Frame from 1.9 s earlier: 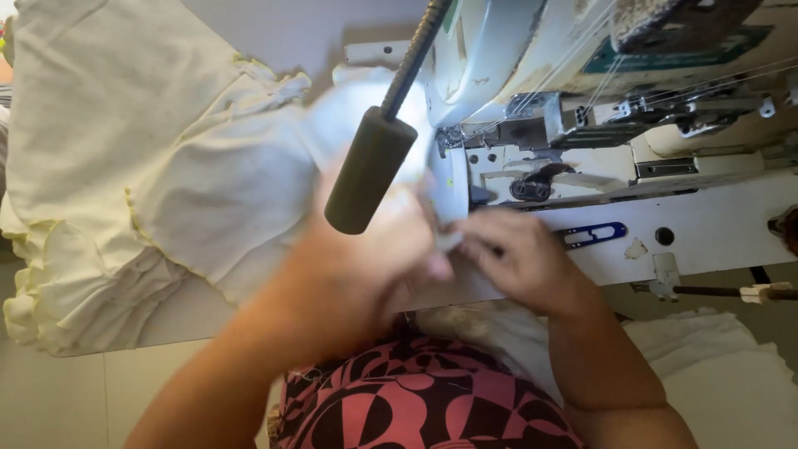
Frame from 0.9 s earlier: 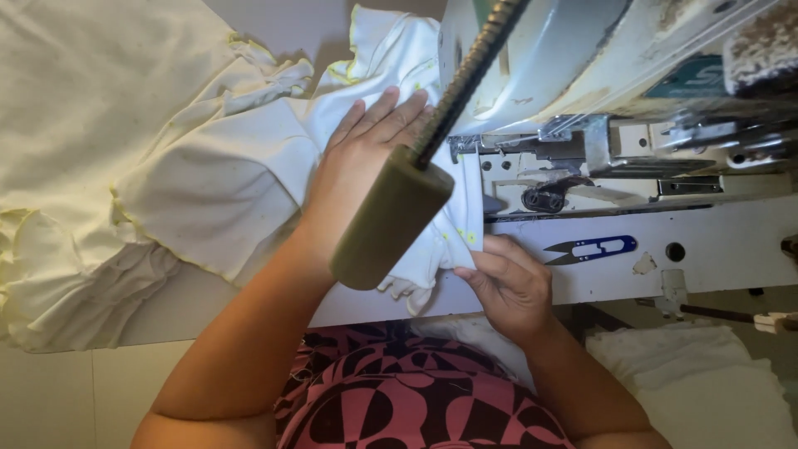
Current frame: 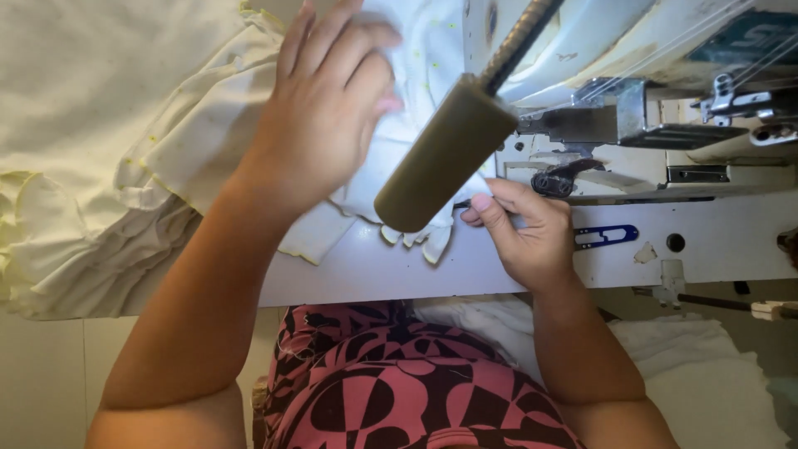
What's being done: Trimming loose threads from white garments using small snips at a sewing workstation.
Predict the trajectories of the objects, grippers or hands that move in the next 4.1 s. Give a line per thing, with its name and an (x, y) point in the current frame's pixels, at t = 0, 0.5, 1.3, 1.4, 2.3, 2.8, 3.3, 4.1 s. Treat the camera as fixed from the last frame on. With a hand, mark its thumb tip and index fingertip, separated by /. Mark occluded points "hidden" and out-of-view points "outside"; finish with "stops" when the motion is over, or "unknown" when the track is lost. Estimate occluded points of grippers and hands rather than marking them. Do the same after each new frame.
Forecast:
white garment with yellow trim: (337, 137) (318, 144) (303, 160) (304, 163) (294, 129) (291, 110) (306, 140) (308, 133)
left hand: (400, 105)/(384, 106) (429, 226)/(434, 230) (439, 196)/(449, 165) (437, 179)/(435, 143) (440, 128)/(438, 76) (431, 100)/(425, 69) (452, 184)/(423, 136) (450, 160)/(444, 110)
right hand: (476, 201)/(472, 190) (470, 247)/(456, 239) (468, 276)/(464, 266) (477, 286)/(473, 277) (473, 240)/(474, 229) (474, 210)/(477, 204) (473, 270)/(476, 258) (480, 244)/(484, 233)

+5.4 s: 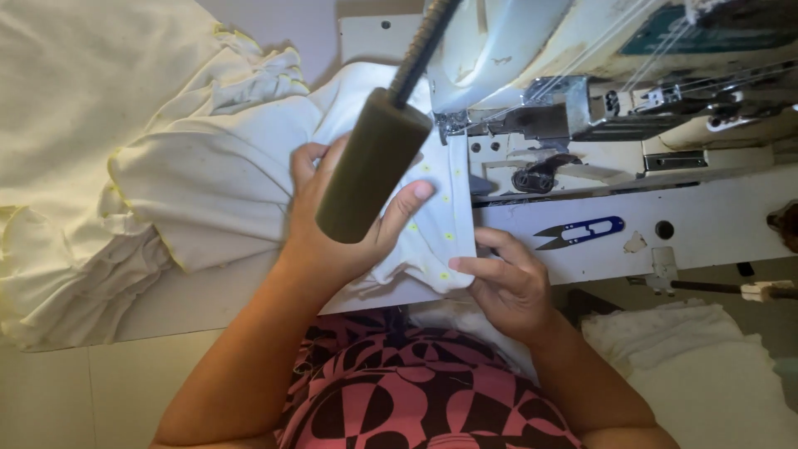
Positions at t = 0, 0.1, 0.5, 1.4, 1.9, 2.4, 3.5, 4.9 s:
white garment with yellow trim: (287, 187) (285, 184) (295, 186) (296, 172) (288, 157) (306, 160) (293, 186) (284, 195)
blue thread snips: (580, 232) (580, 232) (580, 232) (580, 232) (580, 232) (580, 232) (566, 240) (448, 256)
left hand: (424, 191)/(409, 160) (422, 196)/(409, 166) (424, 192)/(392, 151) (424, 213)/(439, 139) (424, 203)/(434, 170) (356, 166)/(345, 168) (399, 190)/(378, 182) (386, 240)/(353, 247)
right hand: (458, 277)/(453, 264) (462, 283)/(458, 270) (464, 282)/(462, 269) (461, 265)/(460, 252) (460, 246)/(458, 232) (460, 234)/(458, 219) (573, 243)/(563, 231) (424, 261)/(436, 248)

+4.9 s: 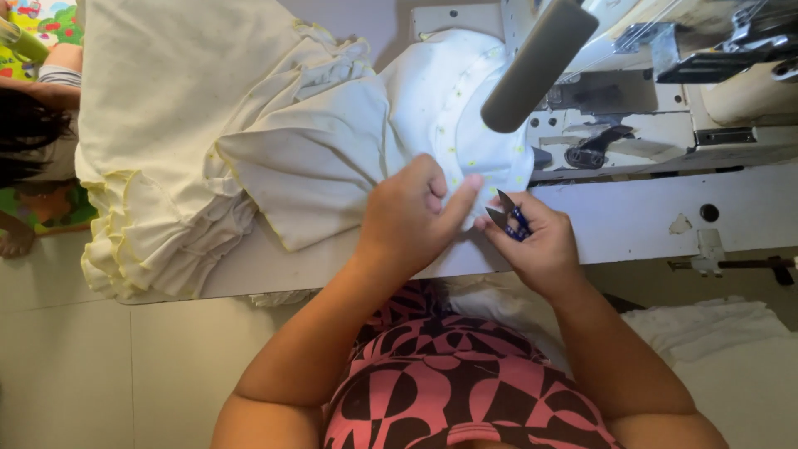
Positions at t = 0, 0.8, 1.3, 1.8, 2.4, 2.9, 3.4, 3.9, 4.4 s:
white garment with yellow trim: (374, 150) (397, 159) (398, 160) (399, 157) (400, 147) (400, 147) (398, 146) (413, 138) (406, 161)
blue thread snips: (510, 217) (525, 227) (537, 246) (526, 220) (519, 206) (507, 211) (509, 210) (601, 217) (624, 199)
left hand: (464, 190)/(430, 200) (444, 198)/(463, 206) (439, 211)/(435, 208) (432, 211)/(424, 212) (413, 181)/(405, 176) (420, 184)/(411, 180) (423, 184)/(415, 181) (447, 185)/(446, 186) (484, 246)/(489, 229)
right hand: (485, 224)/(497, 211) (505, 235)/(511, 209) (498, 239)/(502, 226) (494, 205)/(497, 194) (497, 222)/(511, 194) (489, 220)/(501, 200) (497, 223)/(506, 201) (582, 219)/(598, 193) (528, 196)/(510, 189)

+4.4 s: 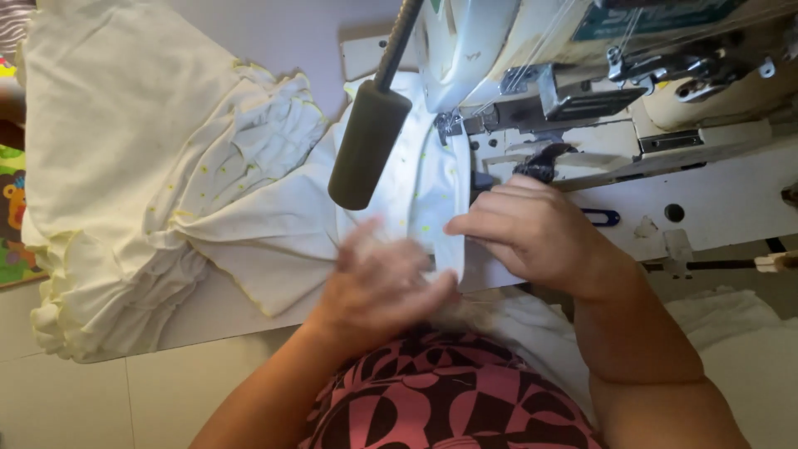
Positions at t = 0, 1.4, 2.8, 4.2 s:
white garment with yellow trim: (337, 206) (311, 184) (297, 157) (313, 164)
left hand: (434, 278)/(434, 263) (423, 184)/(415, 143) (410, 114)/(402, 78) (412, 178)/(415, 140)
right hand: (472, 226)/(451, 222) (477, 269)/(473, 259) (468, 207)/(466, 196) (461, 245)/(464, 232)

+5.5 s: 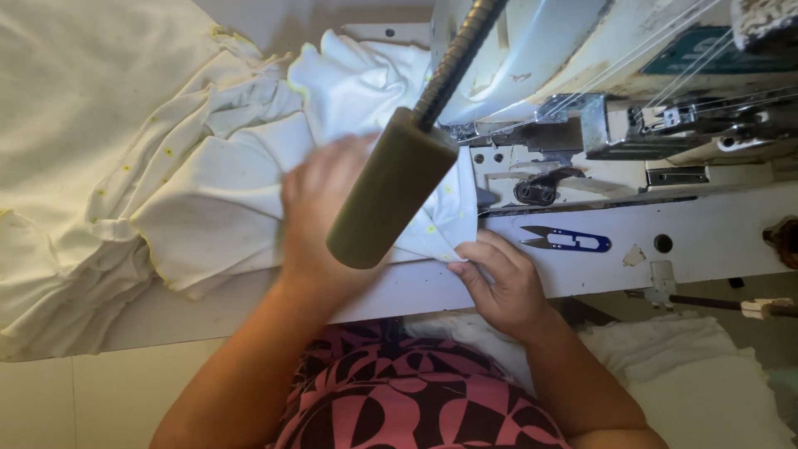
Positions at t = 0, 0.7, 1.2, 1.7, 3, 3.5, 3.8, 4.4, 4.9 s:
white garment with yellow trim: (299, 168) (297, 172) (307, 164) (301, 159) (301, 163) (293, 163) (292, 161) (299, 193) (294, 149)
left hand: (404, 214)/(382, 182) (407, 250)/(417, 212) (421, 199)/(416, 193) (416, 196)/(423, 129) (402, 118)/(411, 79) (418, 131)/(405, 104) (411, 136)/(408, 106) (411, 163)/(415, 97) (396, 95)/(408, 62)
right hand: (454, 267)/(455, 253) (451, 268)/(453, 258) (462, 270)/(464, 261) (463, 243)/(465, 233) (690, 320)/(668, 301) unknown

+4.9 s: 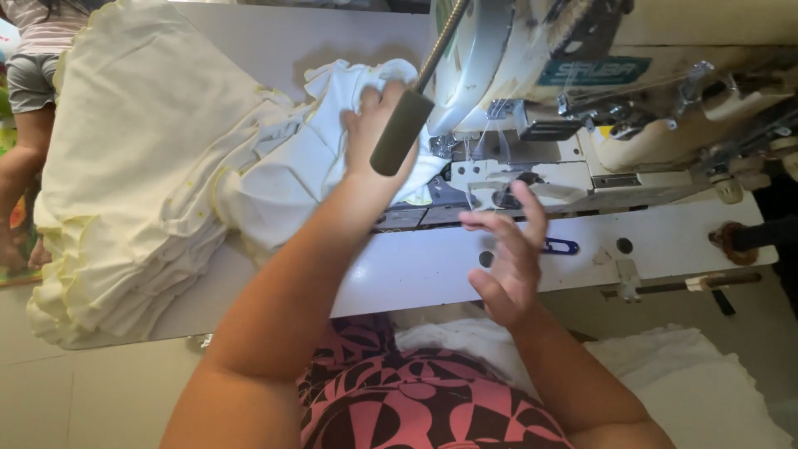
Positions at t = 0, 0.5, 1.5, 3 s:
white garment with yellow trim: (318, 162) (326, 144) (308, 165) (363, 217)
blue thread snips: (555, 247) (536, 245) (434, 201) (554, 278)
left hand: (396, 119)/(404, 98) (384, 178)/(385, 165) (379, 169)/(385, 172) (288, 132)/(297, 116)
right hand: (476, 269)/(483, 219) (537, 256)/(530, 243) (425, 203)/(449, 203) (470, 239)/(468, 237)

